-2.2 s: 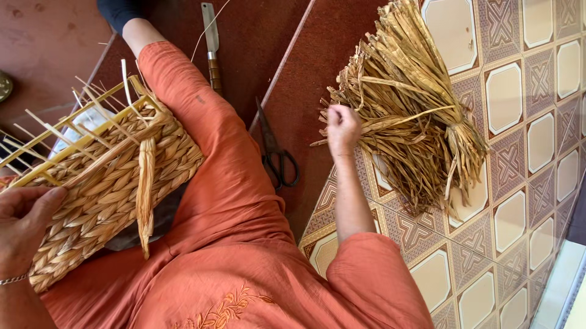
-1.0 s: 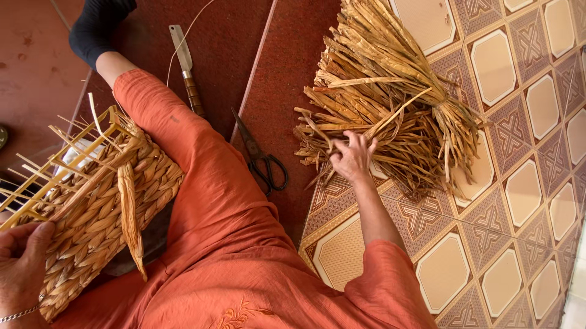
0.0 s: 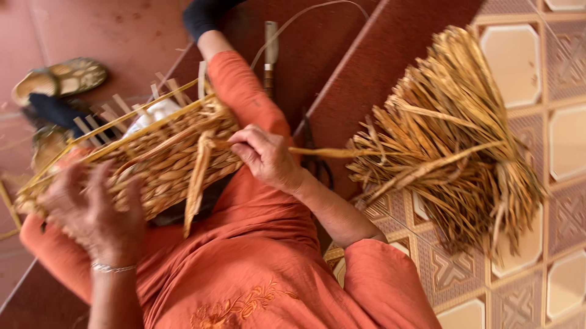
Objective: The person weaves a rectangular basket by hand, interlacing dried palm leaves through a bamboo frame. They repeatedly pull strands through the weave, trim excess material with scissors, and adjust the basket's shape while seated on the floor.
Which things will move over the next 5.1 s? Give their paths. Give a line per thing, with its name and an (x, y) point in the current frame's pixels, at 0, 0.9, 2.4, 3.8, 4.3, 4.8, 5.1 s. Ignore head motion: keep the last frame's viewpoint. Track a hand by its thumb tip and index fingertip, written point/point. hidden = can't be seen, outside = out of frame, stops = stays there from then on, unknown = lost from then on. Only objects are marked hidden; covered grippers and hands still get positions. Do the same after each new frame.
rectangular woven basket: (142, 160) (142, 160) (140, 133) (144, 131) (144, 135) (143, 134) (138, 134)
dried palm leaf strand: (320, 153) (220, 201) (42, 188) (34, 182) (45, 185) (85, 201) (59, 211)
left hand: (141, 179)/(111, 165) outside/(16, 228) (154, 128)/(147, 121) (150, 110)/(153, 106) (191, 96)/(188, 96) (211, 112)/(214, 116) (172, 127)/(145, 99)
right hand: (232, 147)/(235, 141) (140, 225)/(158, 215) (218, 87)/(214, 80) (211, 92)/(191, 77) (207, 82)/(198, 75) (199, 84)/(192, 81) (204, 99)/(193, 94)

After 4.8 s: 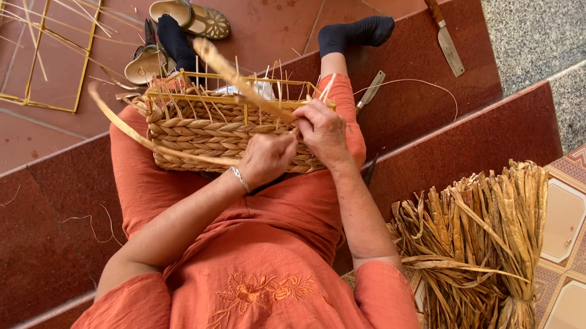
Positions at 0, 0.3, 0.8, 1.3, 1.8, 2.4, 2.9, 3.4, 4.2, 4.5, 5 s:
dried palm leaf strand: (174, 153) (157, 151) (159, 153) (161, 152) (150, 144) (162, 141) (200, 95) (205, 91) (197, 113) (186, 128) (131, 123)
left hand: (293, 141)/(291, 143) (263, 137)/(260, 110) (265, 142)/(262, 139) (250, 151)/(259, 142) (227, 127)/(221, 121) (249, 147)/(251, 142) (259, 137)/(273, 127) (271, 104)/(272, 108) (245, 130)/(247, 124) (227, 128)/(221, 132) (124, 119)/(102, 131)
right hand: (299, 120)/(296, 116) (296, 131)/(292, 124) (290, 120)/(293, 117) (293, 115)/(298, 117) (290, 114)/(301, 103) (291, 123)/(282, 112) (286, 121)/(287, 115) (290, 116)/(288, 108) (275, 115)/(281, 118) (276, 112)/(280, 114) (277, 111)/(281, 110)

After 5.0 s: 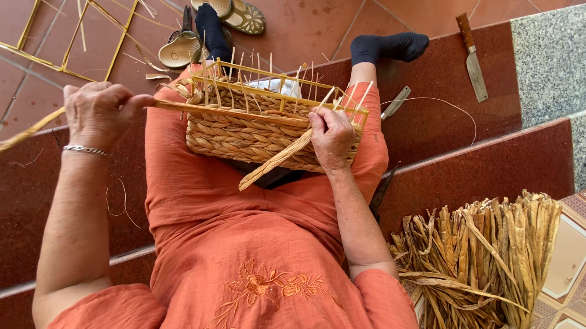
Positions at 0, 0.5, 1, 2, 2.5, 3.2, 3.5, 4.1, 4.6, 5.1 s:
dried palm leaf strand: (165, 104) (223, 111) (213, 111) (202, 127) (206, 130) (218, 134) (210, 133) (227, 75) (269, 24) (264, 59)
left hand: (156, 99)/(132, 108) (283, 158)/(276, 150) (280, 114)/(290, 102) (279, 129)/(285, 106) (271, 131)/(272, 127) (242, 116)/(223, 115) (256, 148)/(249, 135) (255, 117)/(267, 118) (280, 108)/(277, 113) (289, 109)/(290, 111)
right hand: (310, 112)/(315, 112) (305, 111)/(303, 110) (299, 124)/(300, 116) (299, 120)/(295, 118) (294, 110)/(302, 119) (294, 111)/(301, 119) (295, 105)/(302, 107) (293, 116)/(295, 112) (298, 106)/(301, 103) (281, 113)/(293, 112)

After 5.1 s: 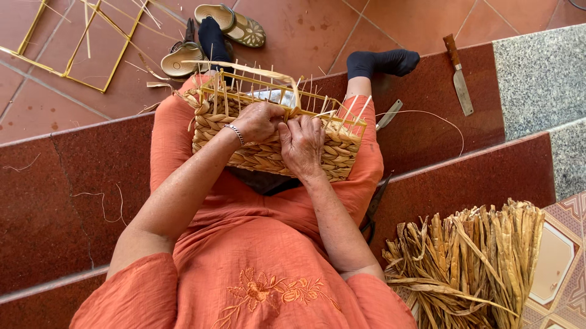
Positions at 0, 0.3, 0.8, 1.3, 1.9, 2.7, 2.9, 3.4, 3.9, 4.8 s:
rectangular woven basket: (277, 131) (277, 129) (274, 133) (268, 136) (269, 141) (263, 143) (263, 143) (263, 143) (263, 143) (256, 142)
black scissors: (373, 208) (373, 208) (373, 208) (373, 208) (373, 208) (369, 227) (375, 227) (380, 211) (372, 203) (366, 192)
dried palm leaf strand: (261, 72) (263, 69) (344, 70) (422, 155) (358, 163) (235, 124) (241, 127) (212, 122) (175, 127) (175, 127)
left hand: (284, 119)/(285, 121) (279, 118)/(284, 117) (277, 119)/(279, 120) (258, 126)/(258, 108) (232, 131)/(231, 121) (146, 118)/(144, 116) (161, 122)/(148, 127) (112, 101)/(114, 118) (176, 149)/(168, 154) (318, 157)/(313, 159)
right hand: (277, 123)/(288, 123) (302, 106)/(311, 92) (354, 111)/(360, 96) (370, 151)/(378, 145) (420, 175)/(410, 167) (349, 241)/(368, 234) (361, 237)/(378, 230) (350, 233)/(375, 212) (347, 219)/(368, 197) (340, 203)/(355, 177)

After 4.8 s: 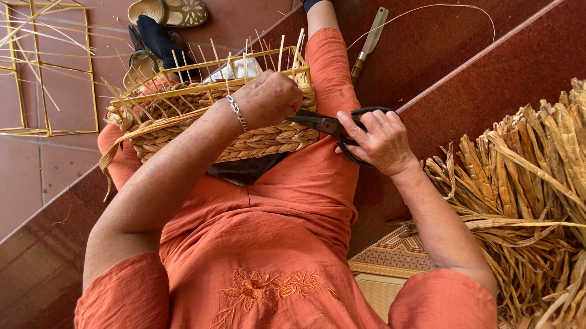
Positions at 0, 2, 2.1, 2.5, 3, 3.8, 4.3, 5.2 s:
rectangular woven basket: (218, 114) (219, 114) (219, 114) (219, 114) (219, 114) (219, 114) (211, 96) (212, 94)
black scissors: (337, 128) (390, 153) stops
dried palm leaf strand: (146, 130) (146, 130) (146, 130) (146, 130) (146, 130) (146, 130) (146, 130) (161, 137)
dried palm leaf strand: hidden (503, 197) (487, 182) (371, 156) (264, 174) (82, 205) (101, 174) (133, 122)
right hand: (338, 148)/(340, 112) (479, 153)/(481, 153) (460, 141)/(461, 142) (285, 144)/(286, 134) (191, 167)/(205, 169) (254, 192)/(263, 187) (245, 88)/(237, 78) (231, 82)/(228, 78)

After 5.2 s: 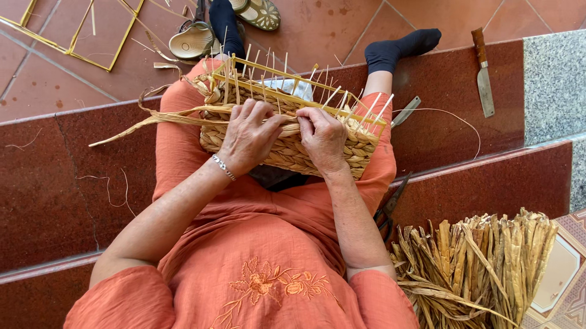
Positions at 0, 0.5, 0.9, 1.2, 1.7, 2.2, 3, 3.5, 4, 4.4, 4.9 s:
dried palm leaf strand: (188, 119) (191, 117) (192, 117) (191, 117) (188, 117) (188, 115) (183, 124) (180, 124) (181, 123) (178, 122) (186, 89)
dried palm leaf strand: (206, 109) (212, 107) (213, 107) (207, 107) (205, 110) (194, 130) (192, 130) (190, 129) (188, 127) (183, 127) (195, 89)
left hand: (279, 131)/(278, 124) (266, 155)/(269, 149) (277, 169)/(283, 161) (254, 122)/(255, 117) (276, 112)/(270, 113) (284, 122)/(280, 128) (276, 117)/(266, 99) (258, 112)/(248, 110) (252, 109)/(242, 110) (245, 141)/(238, 128) (241, 111)/(251, 106)
right hand: (300, 115)/(299, 112) (299, 115)/(295, 112) (298, 117)/(298, 113) (298, 115)/(291, 100) (297, 117)/(296, 110) (297, 116)/(299, 107) (289, 116)/(283, 113) (284, 110)/(292, 115) (287, 103)/(295, 109) (285, 100)/(276, 97) (276, 116)/(277, 110)

